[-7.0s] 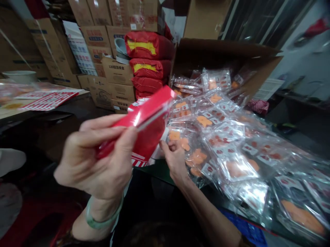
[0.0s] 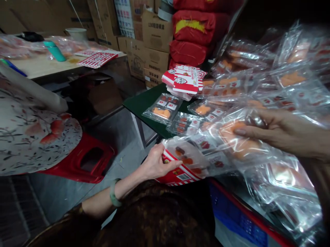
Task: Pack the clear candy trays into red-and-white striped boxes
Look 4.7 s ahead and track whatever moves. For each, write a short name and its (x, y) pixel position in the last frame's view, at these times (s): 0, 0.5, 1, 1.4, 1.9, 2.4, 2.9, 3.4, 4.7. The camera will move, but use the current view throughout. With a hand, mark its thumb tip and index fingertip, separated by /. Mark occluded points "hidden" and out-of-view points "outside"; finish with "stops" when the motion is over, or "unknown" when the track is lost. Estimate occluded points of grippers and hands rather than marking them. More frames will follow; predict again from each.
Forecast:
red-and-white striped box: (180, 168) (182, 166) (180, 163) (177, 161) (171, 158) (171, 155) (170, 154) (173, 154) (165, 154)
clear candy tray: (222, 143) (220, 141) (219, 140) (172, 144) (168, 143) (170, 141) hidden hidden hidden
left hand: (179, 161)/(175, 152) (174, 154)/(176, 142) (178, 154)/(177, 145) (174, 150)/(171, 139) (167, 147)/(162, 137) (168, 143)/(161, 133) (167, 141)/(168, 136) (172, 145)/(173, 137) (162, 146)/(156, 134)

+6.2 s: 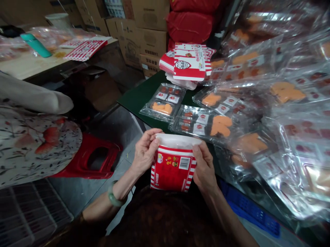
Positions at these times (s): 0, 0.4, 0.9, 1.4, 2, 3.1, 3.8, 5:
red-and-white striped box: (173, 165) (171, 168) (170, 168) (169, 167) (167, 166) (164, 164) (163, 164) (162, 168)
left hand: (159, 140)/(159, 133) (155, 148)/(162, 150) (170, 154)/(173, 154) (167, 152)/(167, 156) (163, 159)/(169, 150) (153, 152)/(146, 149) (150, 155)/(150, 153) (152, 162)/(152, 156)
right hand: (194, 146)/(191, 143) (194, 149)/(189, 149) (178, 156)/(177, 149) (181, 152)/(175, 150) (182, 156)/(176, 152) (176, 155)/(179, 150) (176, 156)/(177, 152) (177, 158)/(178, 155)

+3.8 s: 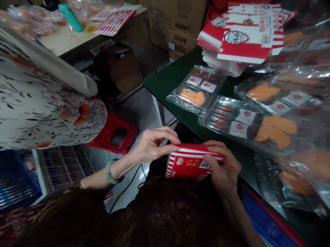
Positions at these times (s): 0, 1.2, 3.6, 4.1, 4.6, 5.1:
red-and-white striped box: (191, 162) (187, 168) hidden hidden hidden hidden
left hand: (180, 150)/(179, 147) (180, 157)/(181, 150) unknown

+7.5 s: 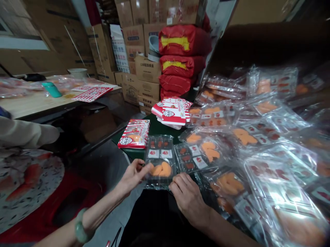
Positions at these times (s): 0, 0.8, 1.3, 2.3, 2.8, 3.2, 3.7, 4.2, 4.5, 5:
clear candy tray: (160, 162) (161, 187) stops
red-and-white striped box: (174, 112) (181, 111) (173, 152) (192, 178) (202, 191) (205, 180) (212, 157) (194, 153) (173, 115) (151, 135)
left hand: (150, 164)/(145, 168) (164, 120)/(159, 100) (175, 125)/(171, 135) (151, 147)/(146, 124) (159, 146)/(162, 136) (169, 145)/(167, 129) (182, 142)/(194, 139) (160, 126)/(168, 137) (123, 140)/(117, 128) (144, 128)/(128, 118)
right hand: (176, 185)/(171, 191) (194, 110)/(196, 110) (188, 135)/(196, 123) unknown

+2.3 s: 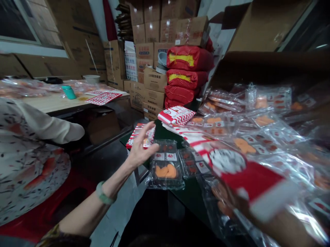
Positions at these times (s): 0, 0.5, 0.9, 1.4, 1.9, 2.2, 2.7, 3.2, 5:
clear candy tray: (165, 165) (165, 165) (165, 165) (165, 165) (165, 165) (165, 165) (165, 165) hidden (176, 152)
red-and-white striped box: (197, 172) (205, 184) (208, 171) (214, 149) (199, 150) (183, 119) (165, 133) (184, 170) (213, 169)
left hand: (162, 144)/(158, 126) (169, 144)/(170, 138) (177, 144)/(176, 131) (190, 141)/(199, 140) (171, 127)/(176, 139) (142, 136)/(136, 126) (160, 127)/(147, 119) (180, 155)/(167, 124) (179, 147)/(180, 138)

